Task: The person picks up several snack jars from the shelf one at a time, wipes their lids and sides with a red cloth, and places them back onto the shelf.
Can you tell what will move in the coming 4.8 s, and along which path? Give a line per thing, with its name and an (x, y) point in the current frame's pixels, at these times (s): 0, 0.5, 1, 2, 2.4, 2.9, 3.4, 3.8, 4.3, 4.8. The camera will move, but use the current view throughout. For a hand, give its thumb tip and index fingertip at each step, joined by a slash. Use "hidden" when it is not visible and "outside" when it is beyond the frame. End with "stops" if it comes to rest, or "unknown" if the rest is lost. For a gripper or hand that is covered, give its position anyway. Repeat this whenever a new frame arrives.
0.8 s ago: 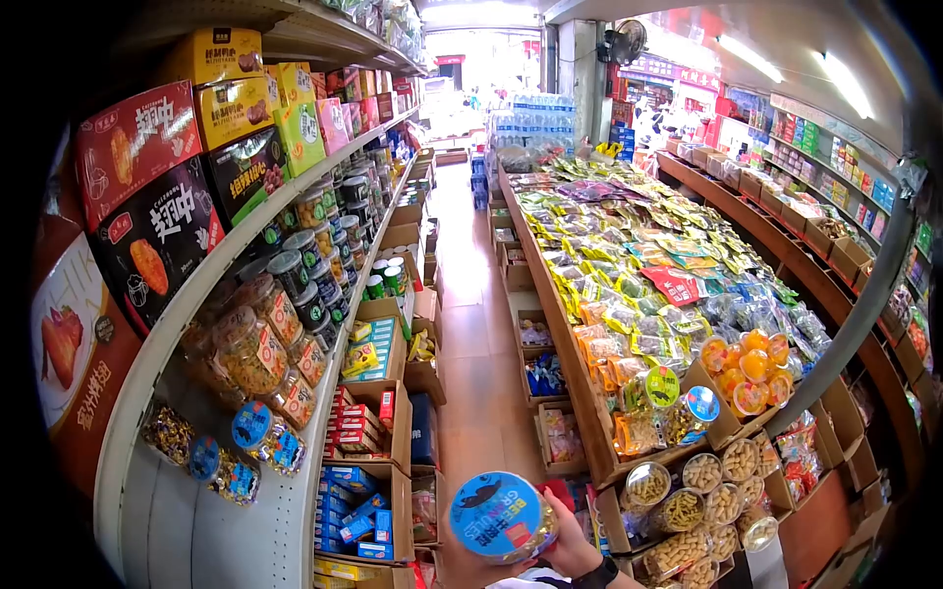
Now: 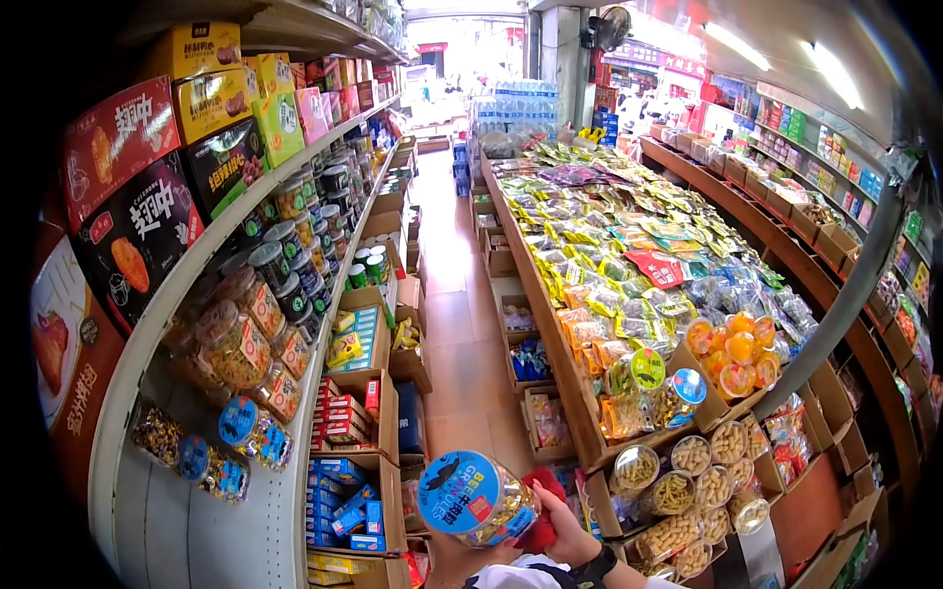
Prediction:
clear snack jar with blue lid: (477, 499) (470, 501) (475, 498) (480, 485) (454, 477) (505, 502) (486, 479) (484, 480) (517, 501) (520, 497)
red cloth: (544, 508) (541, 510) (538, 517) (520, 539) (533, 500) (561, 475) (550, 490) (552, 485) (567, 485) (566, 506)
left hand: (508, 542)/(453, 487) (500, 552)/(436, 489) (506, 543)/(450, 489) (508, 529)/(442, 475) (491, 521)/(414, 467) (516, 551)/(467, 473) (497, 511)/(441, 463) (514, 527)/(439, 466) (526, 549)/(475, 473) (517, 531)/(467, 467)
right hand: (534, 486)/(513, 492) (542, 482)/(520, 488) (529, 494)/(511, 496) (519, 504)/(499, 493) (539, 480)/(522, 482) (551, 468)/(530, 466) (545, 476)/(530, 471) (549, 473)/(537, 467) (559, 474)/(533, 463) (556, 480)/(531, 472)

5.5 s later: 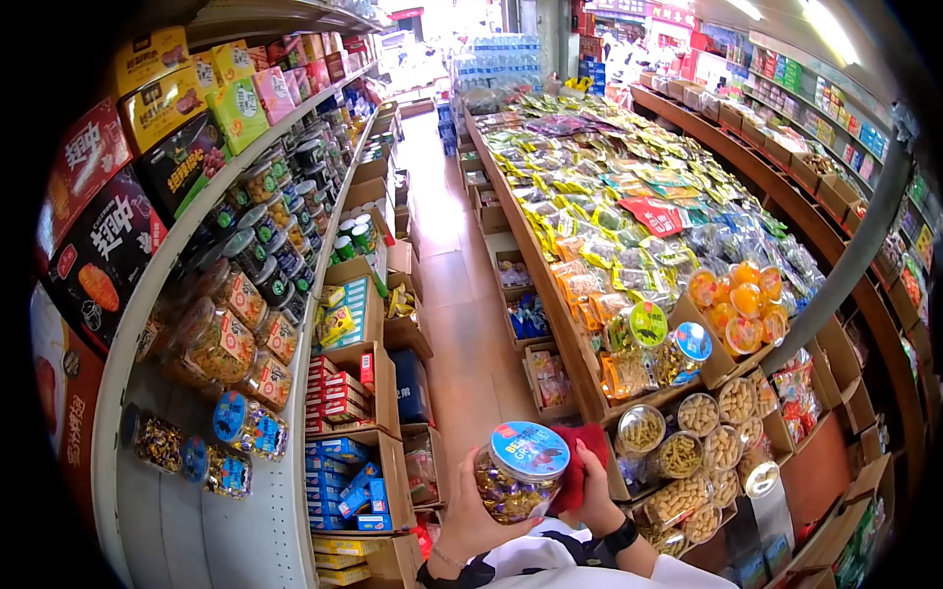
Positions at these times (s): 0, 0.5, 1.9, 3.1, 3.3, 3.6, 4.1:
clear snack jar with blue lid: (520, 473) (605, 457) (714, 423) (688, 397) stops
red cloth: (581, 462) (640, 460) (712, 534) (711, 511) (713, 511) (699, 499) (644, 471)
left hand: (541, 521)/(477, 448) (609, 510)/(568, 429) (702, 454)/(705, 400) (673, 435)/(667, 381) (657, 431)/(654, 393) (650, 419)/(655, 405) (612, 469)/(620, 450)
right hand: (578, 445)/(552, 437) (636, 444)/(612, 436) (735, 537)/(728, 524) (735, 510)/(726, 500) (737, 510)/(727, 499) (716, 494)/(707, 488) (641, 466)/(632, 457)

